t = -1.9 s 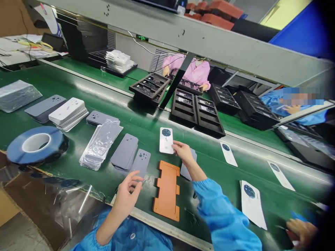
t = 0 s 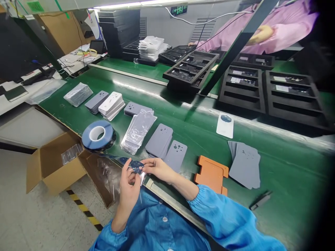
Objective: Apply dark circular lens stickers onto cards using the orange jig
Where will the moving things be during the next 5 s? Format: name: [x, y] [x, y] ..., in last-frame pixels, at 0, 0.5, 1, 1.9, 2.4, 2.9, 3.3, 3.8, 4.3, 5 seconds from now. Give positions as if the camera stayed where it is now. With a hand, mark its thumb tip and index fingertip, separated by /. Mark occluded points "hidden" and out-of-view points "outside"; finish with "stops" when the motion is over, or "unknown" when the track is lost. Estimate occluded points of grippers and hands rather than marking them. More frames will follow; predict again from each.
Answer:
dark circular lens sticker: [136, 166] [138, 165] [139, 164] [212, 173] [215, 195] [210, 178] [224, 177] [220, 173] stops
left hand: [138, 173]/[130, 159] [136, 168]/[135, 168] [139, 167]/[135, 163] [193, 181]/[195, 180] [204, 188]/[204, 190] [205, 179]/[200, 176] [202, 182]/[201, 181] [204, 170]/[202, 172] [207, 170]/[202, 172] [208, 171]/[203, 173]
right hand: [140, 170]/[138, 165] [143, 172]/[140, 165] [145, 161]/[142, 162] [221, 174]/[215, 171] [220, 188]/[210, 185] [215, 186]/[212, 178] [230, 176]/[223, 171] [231, 175]/[222, 170] [231, 175]/[224, 170] [230, 176]/[227, 171]

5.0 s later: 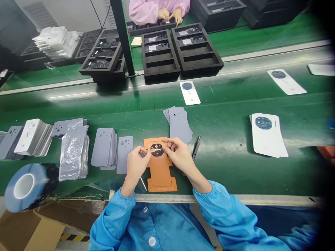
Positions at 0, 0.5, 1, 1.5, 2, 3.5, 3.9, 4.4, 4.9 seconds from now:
phone back card, grey on one side and white on the other: [179, 125] [179, 125] [179, 125] [177, 126] [164, 161] [158, 167] [158, 166] [155, 163] [154, 164]
dark circular lens sticker: [157, 150] [156, 150] [157, 150] [155, 151] [147, 157] hidden hidden hidden hidden
left hand: [149, 152]/[147, 156] [149, 152]/[147, 156] [149, 152]/[147, 156] [146, 153]/[146, 157] [133, 185]/[135, 190] [160, 196]/[161, 179] [151, 193]/[162, 181] stops
right hand: [164, 146]/[163, 142] [164, 148]/[162, 142] [179, 144]/[175, 133] [184, 143]/[174, 135] [170, 154]/[164, 146] [168, 161]/[161, 149] [163, 161]/[158, 144] [152, 171]/[149, 154] [144, 163]/[148, 147]

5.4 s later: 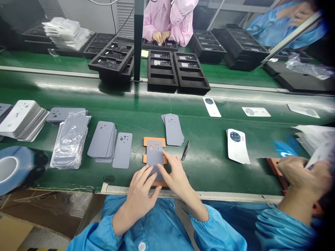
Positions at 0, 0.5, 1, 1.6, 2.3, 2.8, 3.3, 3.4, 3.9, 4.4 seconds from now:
phone back card, grey on one side and white on the other: [155, 160] [138, 161] [130, 124] [120, 126] [96, 132] stops
dark circular lens sticker: hidden [135, 147] [127, 114] [117, 118] [92, 126] stops
dark circular lens sticker: hidden hidden hidden hidden [59, 208] [32, 233] [22, 227] [17, 230] [20, 225] [36, 217]
left hand: [157, 185]/[158, 174] [138, 167]/[132, 155] [113, 172]/[113, 164] [57, 209]/[57, 207] [35, 212]/[41, 213] [7, 229]/[6, 221] [35, 223]/[23, 214] [30, 225]/[20, 215] [31, 223]/[24, 212] [35, 219]/[35, 215]
right hand: [161, 164]/[161, 152] [151, 170]/[149, 156] [144, 128]/[145, 123] unknown

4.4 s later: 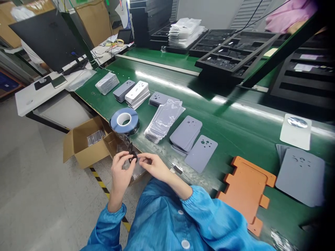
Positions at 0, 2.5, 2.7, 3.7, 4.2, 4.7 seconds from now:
dark circular lens sticker: [133, 158] [132, 164] [134, 163] [137, 165] [137, 166] [139, 166]
blue roll of lens stickers: [124, 121] [124, 121] [124, 121] [122, 115] [112, 108] [117, 106]
left hand: [134, 159]/[133, 156] [126, 153]/[125, 152] [118, 157]/[117, 154] [129, 127]/[124, 121] [122, 116]/[116, 111] [128, 109]/[124, 106]
right hand: [140, 163]/[135, 158] [137, 170]/[134, 170] [140, 169]/[137, 169] [146, 170]/[141, 170] [148, 169]/[141, 166] [149, 171]/[141, 165]

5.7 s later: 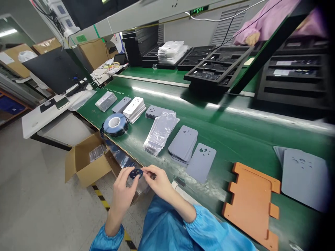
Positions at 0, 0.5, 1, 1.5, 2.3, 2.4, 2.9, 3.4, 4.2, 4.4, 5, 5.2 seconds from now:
dark circular lens sticker: [136, 174] [138, 162] [176, 178] [232, 195] [272, 194] [277, 190] [264, 187] stops
left hand: [136, 176]/[136, 168] [132, 163]/[133, 160] [171, 174]/[173, 171] [224, 189]/[224, 186] [240, 184]/[263, 186] [235, 177]/[244, 173] [249, 179]/[244, 177] [250, 180]/[244, 177] [250, 182]/[245, 178] [250, 182]/[244, 177] [249, 183]/[274, 186] [247, 182]/[269, 184]
right hand: [145, 174]/[139, 172] [151, 163]/[150, 161] [185, 172]/[178, 172] [240, 193]/[232, 187] [284, 195]/[270, 187] [285, 191]/[273, 185] [276, 191]/[264, 183] [277, 192]/[266, 184] [281, 192]/[276, 187] [280, 191]/[276, 187] [317, 207]/[313, 188] [319, 208]/[307, 189]

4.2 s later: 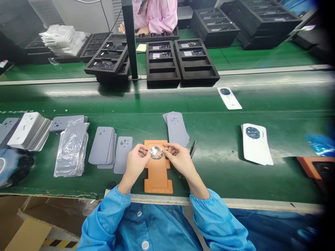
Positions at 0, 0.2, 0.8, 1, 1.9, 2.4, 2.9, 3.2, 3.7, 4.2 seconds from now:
dark circular lens sticker: [156, 153] [156, 152] [157, 153] [157, 153] [155, 157] [154, 161] [156, 161] [159, 156] [157, 152] [156, 152]
left hand: [149, 153]/[147, 152] [149, 153]/[146, 151] [148, 155]/[158, 149] [148, 154]/[157, 148] [144, 156]/[153, 152] [153, 162]/[152, 161] [153, 162]/[152, 160] [152, 157]/[154, 151] [149, 153]/[148, 149] [150, 153]/[148, 150]
right hand: [162, 150]/[163, 147] [162, 150]/[163, 146] [179, 147]/[176, 136] [179, 147]/[175, 138] [161, 153]/[158, 154] [158, 163]/[157, 158] [165, 160]/[162, 153] [164, 153]/[160, 150] [163, 151]/[159, 147] [163, 151]/[159, 147]

